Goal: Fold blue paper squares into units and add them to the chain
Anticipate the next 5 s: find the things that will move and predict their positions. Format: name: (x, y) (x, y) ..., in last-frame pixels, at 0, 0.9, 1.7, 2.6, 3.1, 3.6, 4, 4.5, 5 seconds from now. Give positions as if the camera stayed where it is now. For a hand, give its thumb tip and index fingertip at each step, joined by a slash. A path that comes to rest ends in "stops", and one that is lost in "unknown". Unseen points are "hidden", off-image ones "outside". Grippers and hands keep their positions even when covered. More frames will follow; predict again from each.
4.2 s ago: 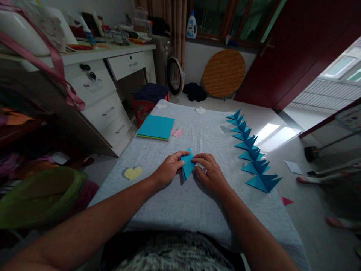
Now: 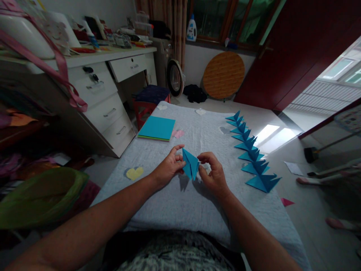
left hand: (189, 163)/(185, 148) (190, 165)/(189, 157) (191, 167)/(188, 152) (193, 168)/(189, 169) (193, 170)/(194, 157) (194, 173)/(195, 159) (193, 171)/(190, 164) (194, 169)/(193, 168) (196, 172)/(193, 165)
right hand: (201, 166)/(198, 161) (201, 164)/(200, 164) (200, 164)/(198, 165) (199, 169)/(196, 169) (196, 168)/(193, 169) (190, 173)/(192, 173) (194, 167)/(193, 170) stops

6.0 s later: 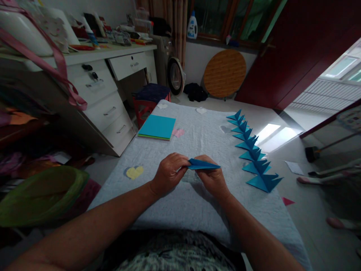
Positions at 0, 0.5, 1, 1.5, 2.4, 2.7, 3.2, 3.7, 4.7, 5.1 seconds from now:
blue folded origami paper: (200, 165) (202, 160) (205, 157) (196, 163) (194, 175) (190, 162) (189, 160) (184, 155) (191, 168) (190, 162)
left hand: (188, 166)/(192, 166) (190, 166)/(189, 168) (187, 168)/(185, 170) (193, 167)/(192, 163) (199, 177)/(194, 178) (194, 164)/(192, 162) (193, 161)/(192, 163) (185, 153)/(184, 155) (198, 173)/(196, 171) (195, 165)/(193, 165)
right hand: (195, 167)/(193, 167) (198, 163)/(196, 164) (205, 159)/(202, 160) (194, 165)/(193, 167) (205, 157)/(205, 166) (202, 161)/(201, 165) (194, 168)/(194, 167) (195, 167)/(197, 172) (195, 165)/(199, 172) (192, 167)/(193, 169)

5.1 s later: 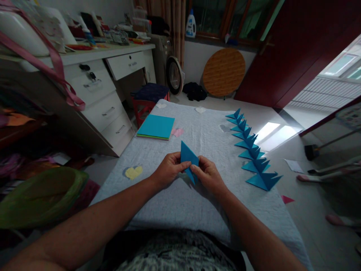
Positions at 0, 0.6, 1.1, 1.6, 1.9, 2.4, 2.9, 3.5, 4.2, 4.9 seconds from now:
blue folded origami paper: (189, 161) (191, 158) (194, 168) (190, 176) (191, 180) (190, 167) (188, 170) stops
left hand: (193, 164)/(192, 165) (180, 149)/(178, 156) (192, 175)/(186, 175) (195, 168)/(190, 174) (196, 171)/(190, 178) (188, 163)/(187, 155) (182, 165)/(186, 166) (183, 171)/(186, 168) (183, 163)/(181, 166) (183, 162)/(179, 165)
right hand: (191, 166)/(192, 168) (197, 161)/(198, 163) (201, 158)/(205, 156) (195, 160)/(197, 165) (198, 159)/(202, 169) (200, 160)/(197, 158) (197, 172)/(186, 168) (193, 168)/(187, 168) (192, 162)/(191, 166) (192, 161)/(192, 166)

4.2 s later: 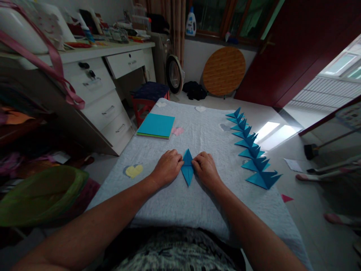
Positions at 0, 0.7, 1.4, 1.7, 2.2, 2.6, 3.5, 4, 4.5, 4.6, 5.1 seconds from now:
left hand: (183, 161)/(181, 165) (183, 160)/(180, 164) (182, 160)/(183, 159) (184, 162)/(192, 157) (183, 161)/(190, 155) (180, 162)/(190, 155) (179, 163)/(184, 161) (184, 166)/(185, 165) (183, 164)/(184, 162) (183, 164)/(185, 162) (190, 169)/(186, 163)
right hand: (193, 161)/(191, 165) (192, 160)/(193, 164) (191, 165)/(186, 167) (193, 168)/(185, 169) (191, 174)/(183, 169) (193, 175)/(186, 169) (197, 167)/(194, 166) (197, 168)/(193, 163) (196, 169)/(194, 163) (194, 169)/(194, 163) (193, 171)/(188, 164)

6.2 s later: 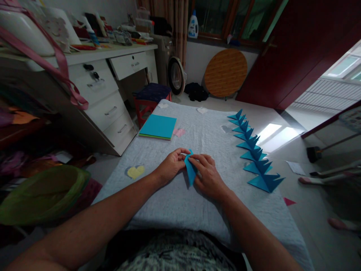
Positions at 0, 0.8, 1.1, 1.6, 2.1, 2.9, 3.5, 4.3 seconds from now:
left hand: (192, 163)/(189, 154) (182, 171)/(189, 165) (185, 167)/(185, 169) (186, 168)/(190, 167) (186, 167)/(184, 170) (184, 162)/(181, 166) (183, 162)/(181, 165) (187, 164)/(191, 162)
right hand: (196, 175)/(187, 160) (195, 170)/(189, 171) (195, 166)/(191, 166) (195, 165)/(190, 165) (193, 166)/(191, 167) (194, 163)/(194, 168) stops

